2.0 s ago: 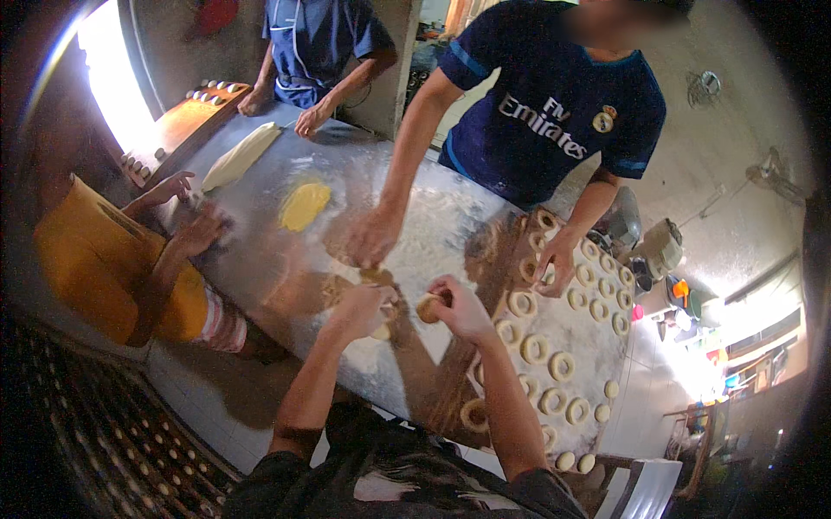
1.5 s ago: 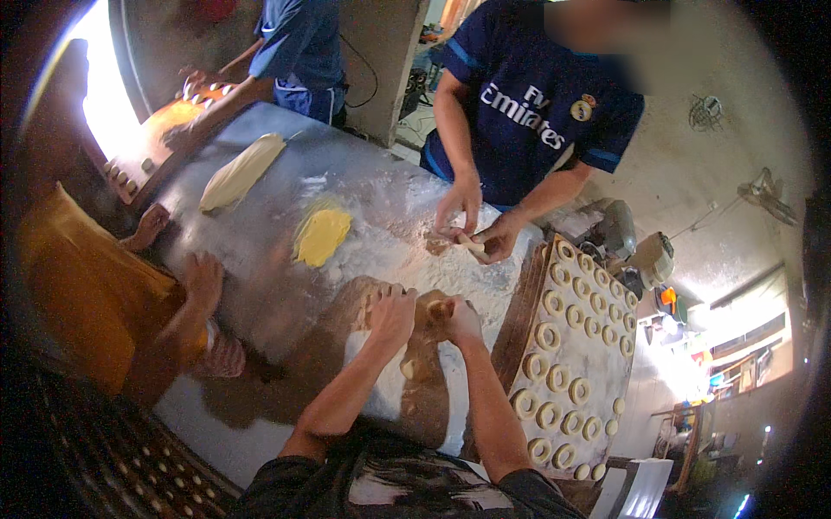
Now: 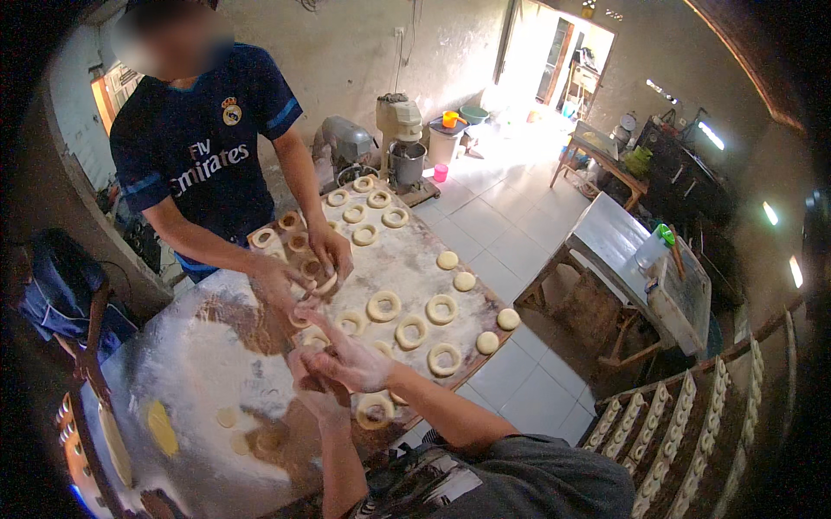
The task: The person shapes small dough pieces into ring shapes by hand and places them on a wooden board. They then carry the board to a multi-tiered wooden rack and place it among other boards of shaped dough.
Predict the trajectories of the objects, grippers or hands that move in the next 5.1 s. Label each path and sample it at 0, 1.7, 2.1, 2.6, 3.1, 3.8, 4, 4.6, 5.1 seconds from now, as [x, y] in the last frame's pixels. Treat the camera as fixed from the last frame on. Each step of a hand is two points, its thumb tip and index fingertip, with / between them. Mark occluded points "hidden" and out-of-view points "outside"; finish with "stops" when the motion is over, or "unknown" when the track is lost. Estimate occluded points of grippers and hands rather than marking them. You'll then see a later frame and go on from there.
dough piece shaped into a ring: [321, 367] hidden hidden [434, 364] stops
dough piece shaped into a ring: [487, 343] [492, 340] [532, 322] [507, 310] [475, 295] [265, 439] stops
dough piece shaped into a ring: [508, 319] [508, 319] [508, 319] [502, 319] [459, 313] [240, 393] [233, 385] [210, 398] [209, 397]
flat dough disc: [465, 280] [465, 280] [465, 280] [467, 270] [280, 431] [234, 439] stops
left hand: [302, 357]/[316, 357] [467, 356]/[465, 345] [460, 334]/[458, 321] [481, 277]/[471, 271] [288, 427]/[273, 419] [251, 435]/[243, 426] [250, 426]/[239, 414] [213, 402]/[213, 400] [217, 400]/[203, 396]
right hand: [327, 346]/[311, 315] [496, 345]/[497, 331] [531, 326]/[525, 316] [509, 321]/[499, 304] [461, 321]/[458, 307] [239, 395]/[234, 384] [228, 386]/[225, 376] [220, 397]/[214, 383] [210, 396]/[201, 374]

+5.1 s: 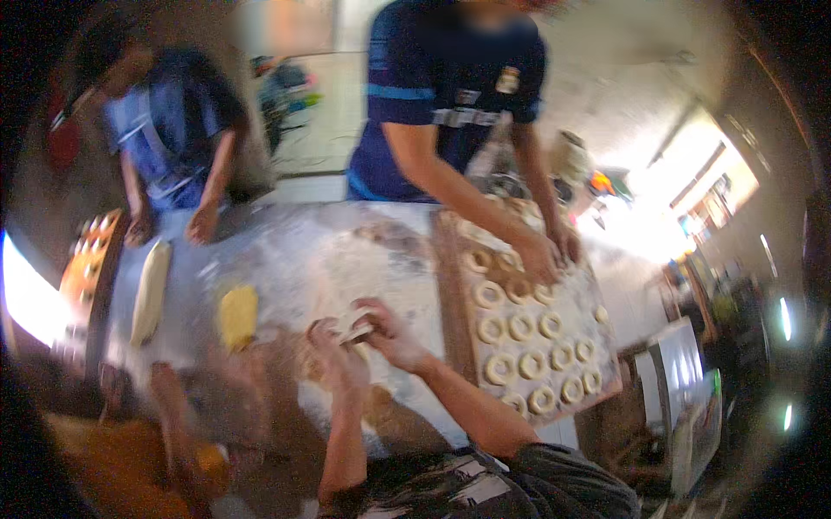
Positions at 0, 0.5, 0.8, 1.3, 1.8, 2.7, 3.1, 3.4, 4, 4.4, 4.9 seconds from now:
dough piece shaped into a ring: [378, 396] [378, 396] [378, 396] [378, 396] [378, 396] [378, 396] [378, 396] [385, 398] [388, 381] [420, 372] [517, 362]
dough piece shaped into a ring: [356, 332] [471, 353] [553, 358] [624, 371] [621, 370] [609, 369] [612, 376] stops
left hand: [351, 335]/[337, 325] [438, 343]/[438, 337] [537, 346]/[535, 337] [617, 352]/[614, 346] [619, 350]/[613, 334] [600, 372]/[603, 350] [407, 412]/[393, 401] [379, 411]/[367, 407] [379, 380]/[368, 363] [395, 376]/[385, 353] [483, 349]/[480, 344]
right hand: [359, 332]/[355, 304] [487, 323]/[461, 311] [562, 342]/[552, 317] [629, 353]/[618, 337] [629, 348]/[625, 342] [611, 370]/[621, 353] [427, 394]/[424, 386] [381, 388]/[381, 377] [385, 375]/[380, 340] [424, 352]/[410, 333] [528, 347]/[504, 321]

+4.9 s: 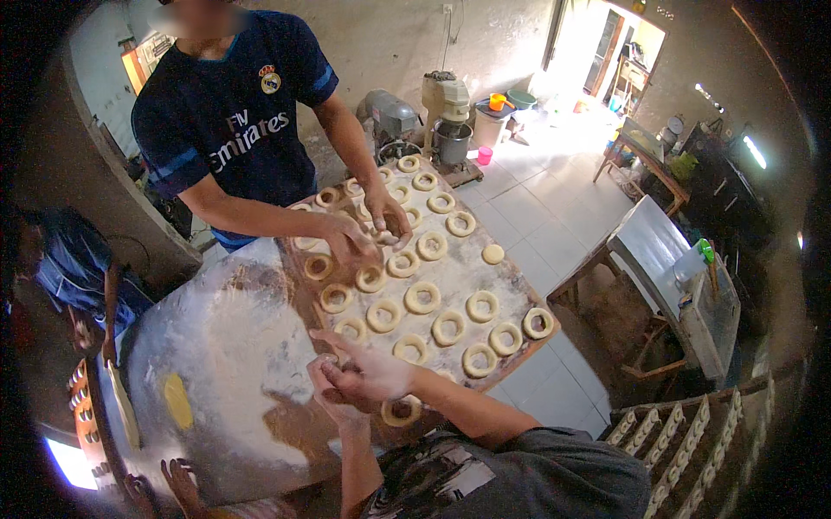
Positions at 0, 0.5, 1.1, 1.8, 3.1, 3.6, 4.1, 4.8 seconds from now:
wooden board of dough rings: [415, 283] [415, 283] [415, 283] [415, 283] [414, 283] [407, 280] [438, 278] [667, 69]
dough piece shaped into a ring: [340, 376] [525, 302] [514, 284] [518, 286] [518, 286] [518, 286] hidden hidden
left hand: [327, 365]/[332, 358] [485, 297]/[481, 294] [496, 285]/[471, 262] [487, 299]/[464, 276] [364, 403]/[357, 417] [333, 372]/[329, 372] [388, 456]/[388, 393] [761, 417]/[776, 409]
right hand: [345, 357]/[328, 332] [506, 279]/[488, 264] [509, 285]/[513, 247] [518, 285]/[520, 256] [532, 287]/[532, 294] [539, 256]/[516, 279] [568, 234]/[547, 261] [641, 167]/[612, 157]

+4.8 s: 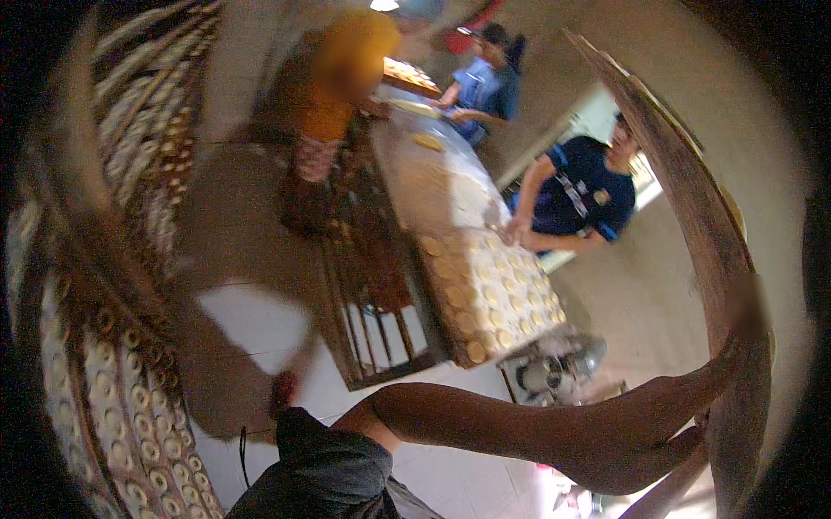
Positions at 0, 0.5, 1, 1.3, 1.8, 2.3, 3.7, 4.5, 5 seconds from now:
wooden board of dough rings: [714, 259] [400, 177] [294, 63] outside outside outside hidden hidden hidden
left hand: [697, 444]/[733, 355] [258, 296]/[287, 237] [201, 108]/[207, 85] outside outside outside unknown
right hand: [675, 385]/[666, 382] [565, 248]/[535, 257] [472, 97]/[432, 116] [464, 35]/[443, 40] outside outside outside [324, 175]/[331, 178] [487, 312]/[495, 316]

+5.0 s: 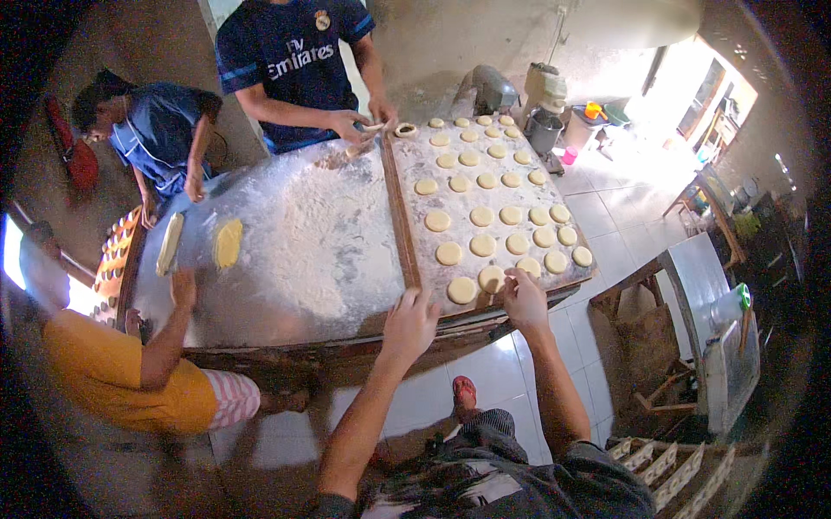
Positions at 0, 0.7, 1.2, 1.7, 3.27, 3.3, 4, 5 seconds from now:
dough piece shaped into a ring: [492, 278] [336, 256] [309, 245] [346, 256] [463, 278] [464, 286] [449, 280] [449, 280]
flat dough disc: [462, 289] [315, 281] hidden hidden [286, 285] stops
dough piece shaped into a ring: [483, 244] [483, 244] [483, 244] [483, 244] [483, 244] [483, 244] [438, 224] [300, 223]
left hand: [432, 310]/[424, 297] [322, 284]/[319, 274] [311, 259]/[309, 252] [347, 252]/[333, 232] [455, 259]/[438, 246] [450, 257]/[430, 245] [408, 248]/[400, 230] [308, 230]/[297, 216]
right hand: [501, 291]/[504, 278] [341, 259]/[338, 242] [314, 250]/[309, 219] [359, 243]/[352, 227] [460, 248]/[452, 235] [457, 249]/[454, 237] [434, 226]/[437, 216] [311, 228]/[311, 205]

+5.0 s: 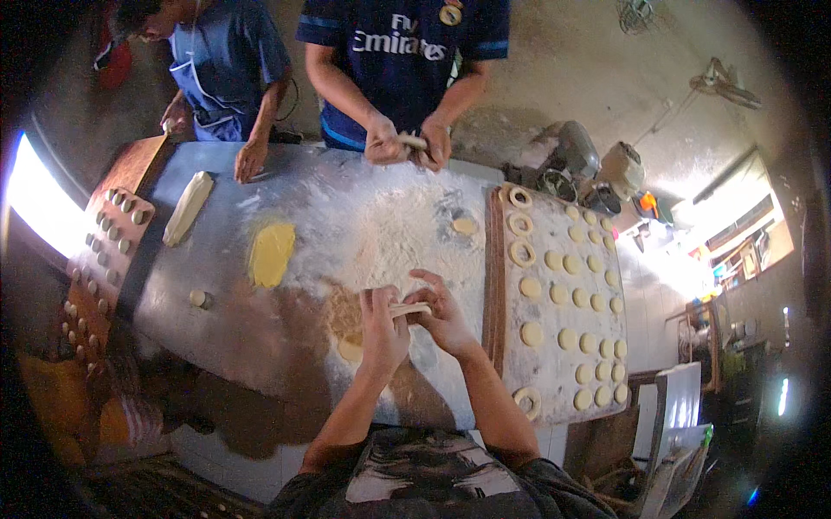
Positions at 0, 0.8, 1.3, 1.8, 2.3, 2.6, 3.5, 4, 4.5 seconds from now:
dough piece shaped into a ring: [409, 309] [536, 362] [563, 363] [525, 363] stops
flat dough disc: [531, 333] [531, 333] [531, 333] [531, 333] [544, 326] [358, 292] [343, 298] [337, 300] [337, 300]
dough piece shaped into a ring: [567, 339] [567, 339] [567, 339] [567, 339] [576, 341] [392, 289] [482, 304] [567, 320] [589, 323]
left hand: [406, 307]/[399, 288] [515, 339]/[515, 334] [552, 338]/[542, 319] [507, 359]/[497, 311] [515, 311]/[511, 294] [359, 290]/[351, 277] [434, 276]/[433, 255] [513, 295]/[511, 291] [561, 295]/[554, 293]
right hand: [412, 310]/[416, 275] [567, 334]/[536, 311] [560, 334]/[544, 313] [519, 354]/[545, 318] [549, 323]/[556, 315] [392, 287]/[395, 267] [466, 281]/[456, 258] [559, 291]/[537, 263] [596, 295]/[570, 276]

